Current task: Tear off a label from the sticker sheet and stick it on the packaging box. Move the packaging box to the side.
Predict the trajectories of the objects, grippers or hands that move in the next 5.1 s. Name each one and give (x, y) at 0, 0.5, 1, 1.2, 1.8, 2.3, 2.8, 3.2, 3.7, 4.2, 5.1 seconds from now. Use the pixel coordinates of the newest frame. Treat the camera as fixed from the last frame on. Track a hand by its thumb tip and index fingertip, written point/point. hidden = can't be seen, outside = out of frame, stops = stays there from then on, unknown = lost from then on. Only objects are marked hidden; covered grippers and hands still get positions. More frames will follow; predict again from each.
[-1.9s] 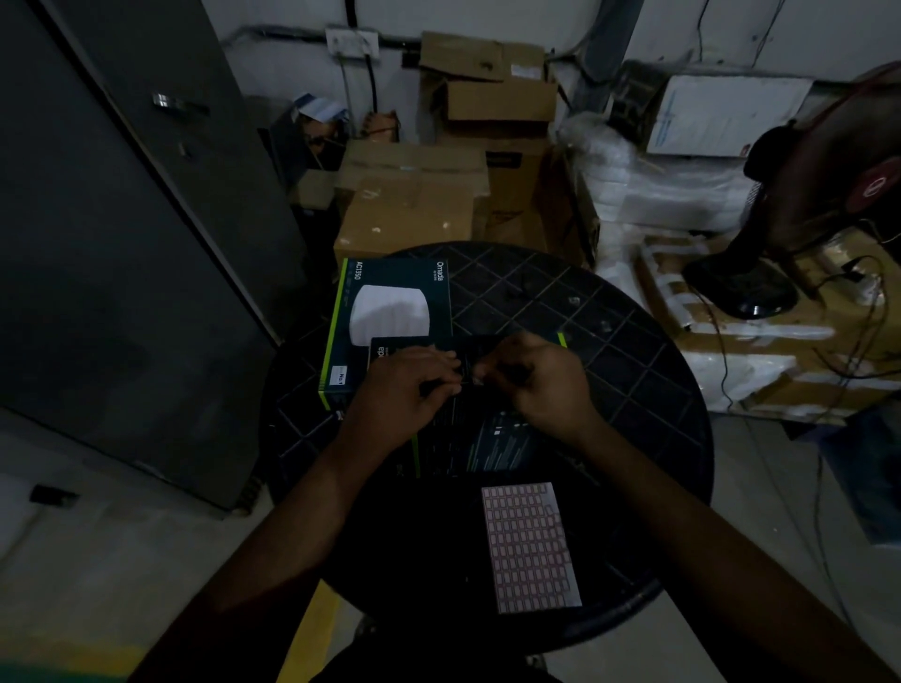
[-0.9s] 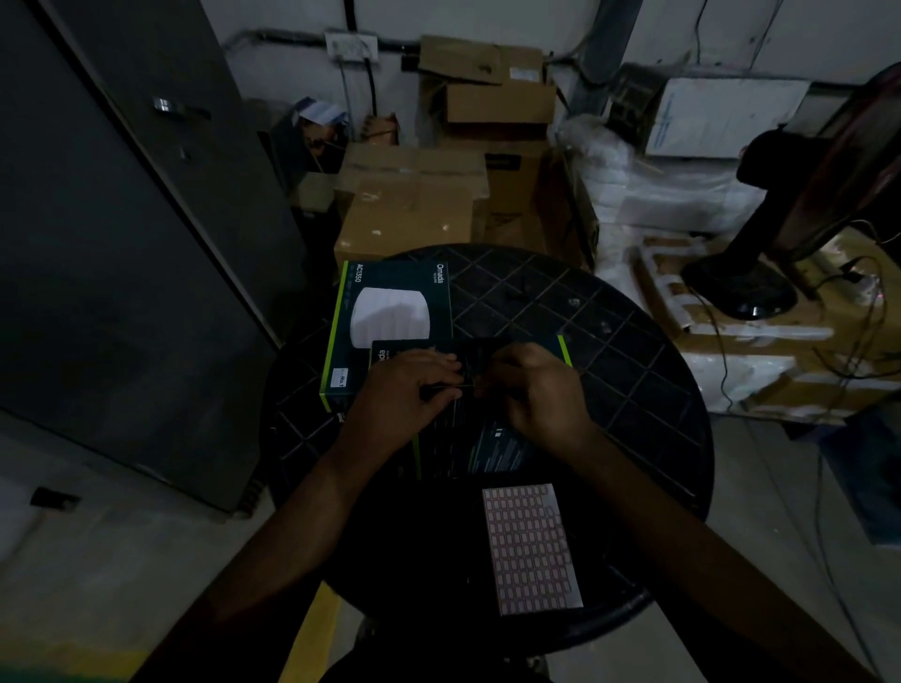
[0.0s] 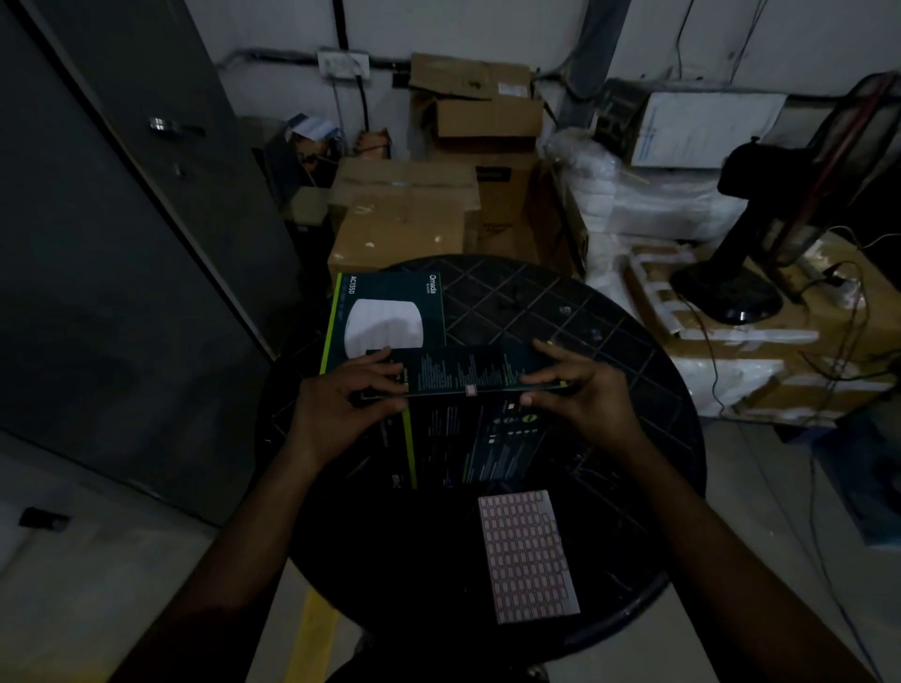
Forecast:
dark green Omada PoE switch box: (465, 411) (463, 407) (460, 416) (467, 420) (512, 395) (464, 365) (563, 353) (583, 346) (586, 346) (583, 357) (583, 357)
dark green Omada Wi-Fi 5 box: (383, 330) (383, 330) (383, 330) (383, 330) (383, 330) (383, 330) (383, 330) (383, 330) (383, 330) (386, 339) (398, 342)
left hand: (407, 406)/(406, 387) (383, 396)/(389, 382) (359, 397)/(375, 399) (362, 374)/(372, 399) (398, 360)/(437, 384) (418, 428)/(411, 350) (540, 393)/(541, 347) (576, 387)/(567, 359) (558, 387)/(548, 356) (377, 406)/(364, 371) (361, 396)/(347, 328)
right hand: (526, 400)/(526, 377) (546, 397)/(546, 384) (564, 378)/(525, 411) (570, 367)/(526, 406) (600, 399)/(610, 390) (488, 428)/(508, 369) (582, 399)/(599, 355) (604, 389)/(612, 355) (599, 371)/(608, 348) (446, 406)/(451, 380) (436, 397)/(437, 329)

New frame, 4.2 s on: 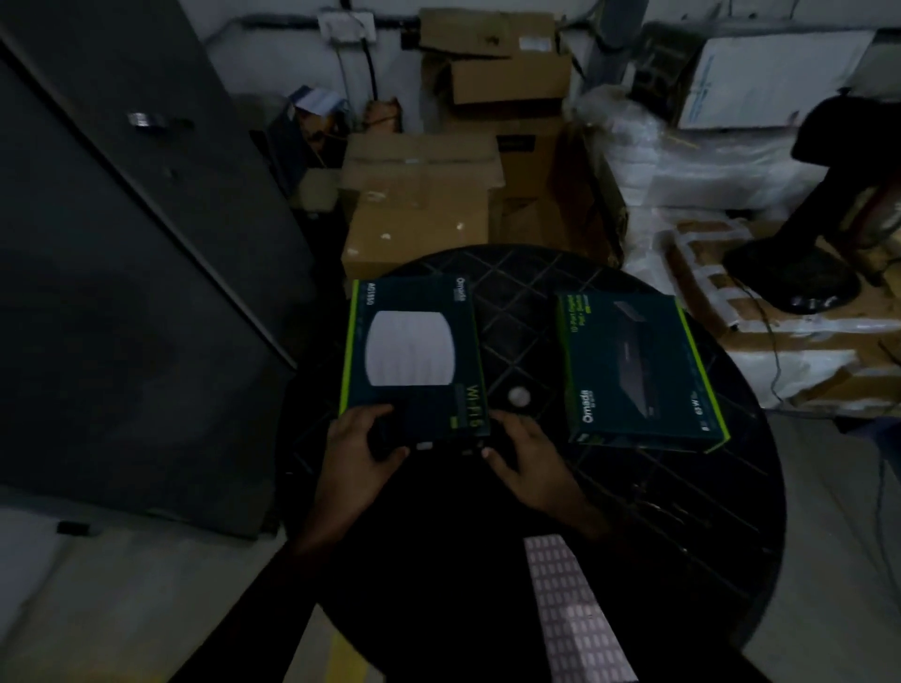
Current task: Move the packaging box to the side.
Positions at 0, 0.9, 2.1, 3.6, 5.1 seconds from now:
dark green Omada Wi-Fi 5 box: (411, 360) (427, 369) (437, 436) (435, 433) (453, 433)
left hand: (406, 451)/(390, 409) (389, 450)/(368, 373) (389, 455)/(358, 380) (341, 443)/(342, 416) (496, 465)/(483, 368)
right hand: (486, 449)/(489, 414) (475, 444)/(475, 366) (477, 433)/(473, 361) (441, 415)/(444, 397) (561, 606)/(592, 528)

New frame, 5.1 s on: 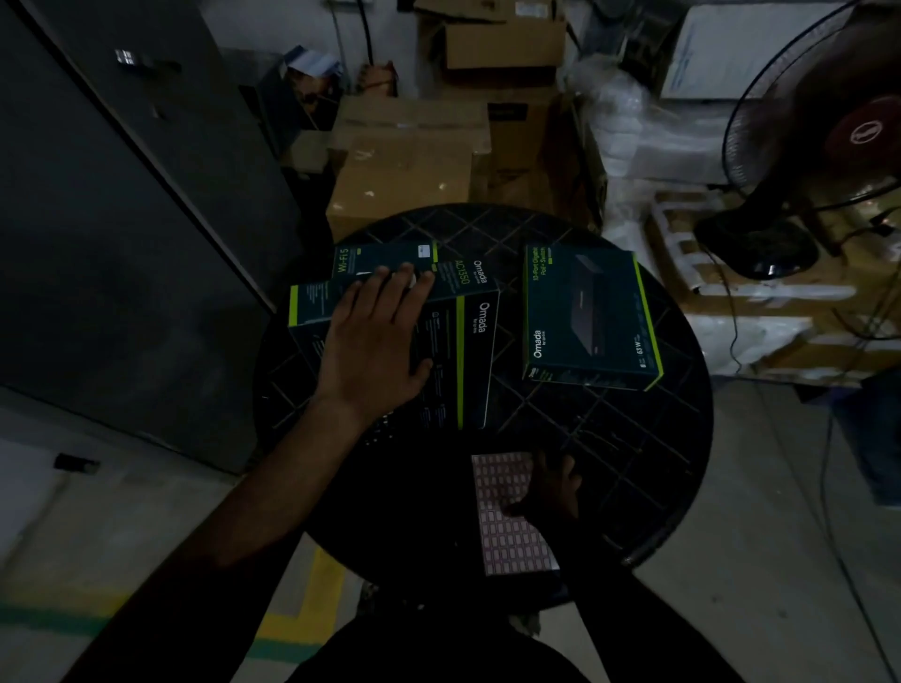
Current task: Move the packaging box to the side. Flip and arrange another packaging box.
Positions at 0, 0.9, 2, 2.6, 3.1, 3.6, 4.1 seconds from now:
dark green Omada Wi-Fi 5 box: (408, 352) (407, 352) (387, 332) (384, 330) (389, 329) (395, 330) (400, 347)
sheet of red-bordered stickers: (515, 513) (484, 477) (420, 387) (416, 383) (424, 394) (463, 418) (482, 491)
small red-bordered label: hidden hidden hidden (408, 318) (410, 316) (412, 306) (420, 337)
left hand: (432, 361)/(420, 273) (443, 370)/(429, 281) (410, 311)/(411, 314) (409, 321)/(413, 309) (406, 319)/(415, 306) (406, 312)/(410, 307) (409, 341)/(413, 343)
right hand: (500, 508)/(535, 447) (492, 454)/(485, 445) (435, 312)/(428, 326) (424, 320)/(420, 323) (432, 325)/(420, 324) (472, 359)/(471, 371) (494, 426)/(483, 427)

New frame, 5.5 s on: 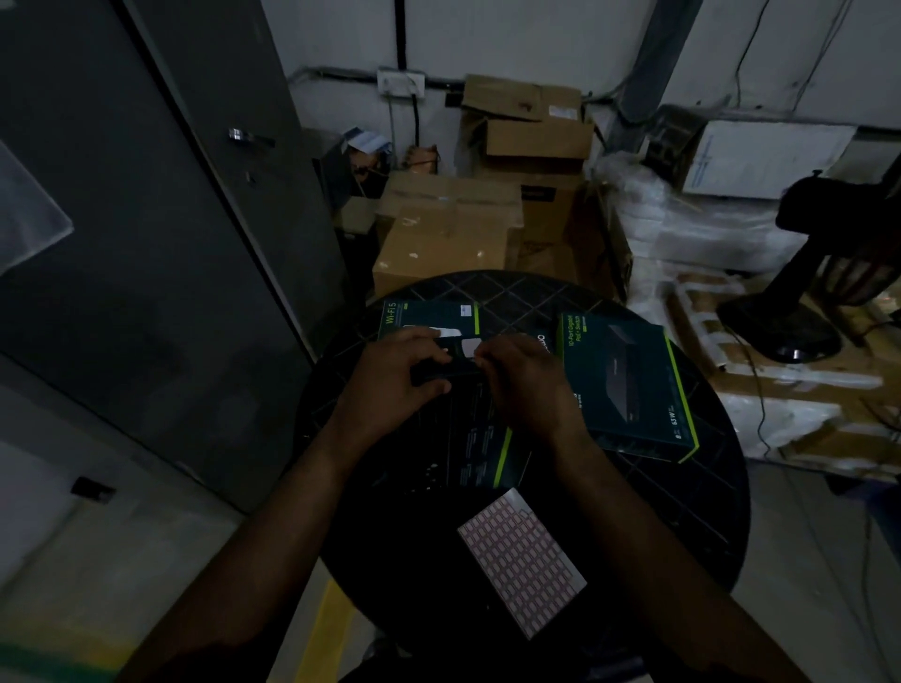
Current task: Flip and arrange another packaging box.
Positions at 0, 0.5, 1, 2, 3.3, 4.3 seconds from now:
left hand: (446, 390)/(447, 362) (444, 385)/(448, 361) (446, 383)/(449, 359) (446, 382)/(450, 357) (390, 382)/(394, 368) (499, 375)/(526, 297)
right hand: (485, 361)/(484, 358) (483, 373)/(481, 371) (479, 372)/(473, 372) (479, 370)/(477, 370) (551, 361)/(552, 355) (511, 408)/(523, 340)

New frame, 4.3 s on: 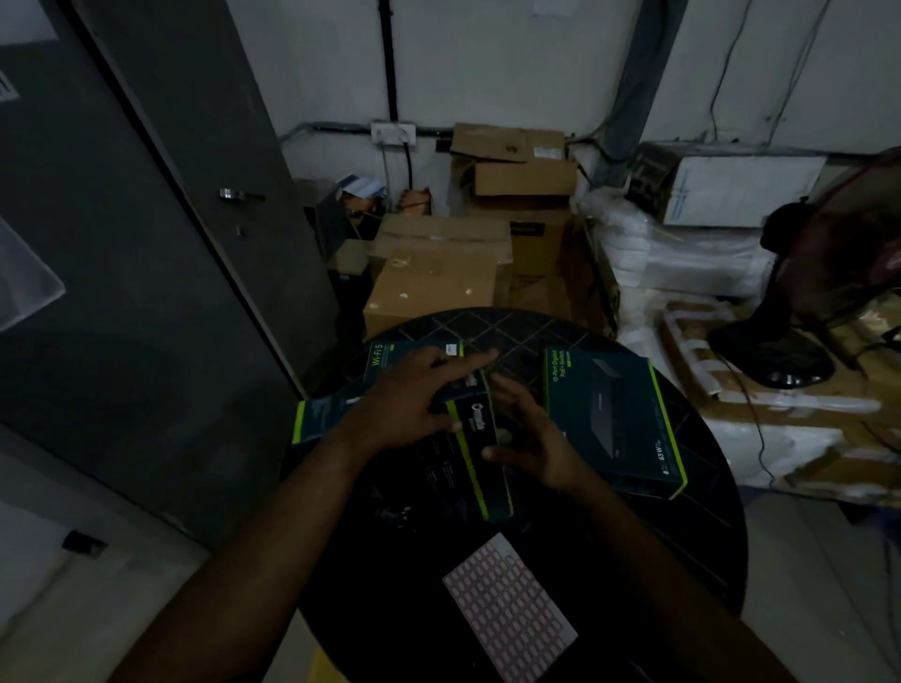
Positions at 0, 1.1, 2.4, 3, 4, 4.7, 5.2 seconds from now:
dark green Omada Wi-Fi 5 box: (415, 444) (447, 450) (499, 441) (492, 439) (510, 441) (506, 442) (498, 442)
sheet of red-bordered stickers: (510, 610) (510, 610) (510, 610) (510, 610) (510, 610) (510, 610) (509, 583)
left hand: (466, 422)/(487, 345) (443, 461)/(459, 404) (442, 425)/(440, 385) (440, 417)/(441, 386) (556, 462)/(564, 394) (465, 410)/(468, 391) (464, 413)/(474, 406)
right hand: (483, 453)/(495, 383) (511, 453)/(506, 394) (445, 412)/(435, 399) (523, 412)/(524, 399) (594, 421)/(587, 400) (573, 458)/(594, 393) unknown

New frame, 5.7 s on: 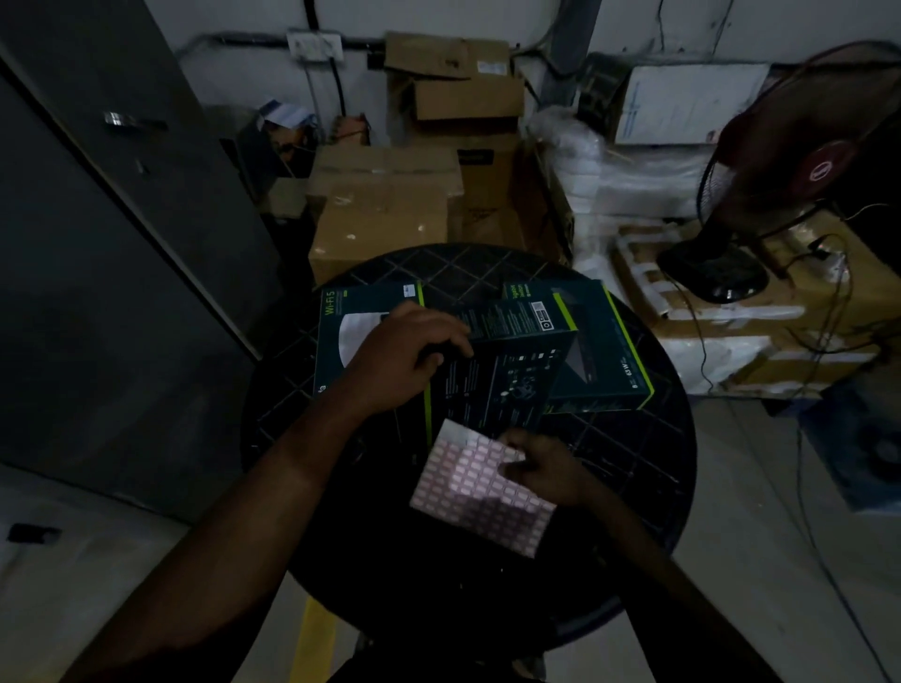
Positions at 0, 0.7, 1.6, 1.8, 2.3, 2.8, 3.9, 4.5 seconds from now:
sheet of red-bordered stickers: (484, 487) (470, 375) (458, 392) (456, 385) (461, 399) (447, 379) (447, 370) (489, 381)
left hand: (444, 359)/(468, 351) (457, 337)/(463, 322) (460, 337)/(466, 323) (459, 340)/(471, 333) (451, 333)/(468, 330) (448, 342)/(464, 337) (451, 338)/(468, 337) (449, 330)/(465, 311)
right hand: (501, 468)/(494, 458) (503, 352)/(521, 340) (477, 350)/(475, 331) (473, 349)/(471, 330) (470, 348)/(471, 334) (464, 358)/(464, 342) (469, 350)/(472, 344) (495, 347)/(512, 317)

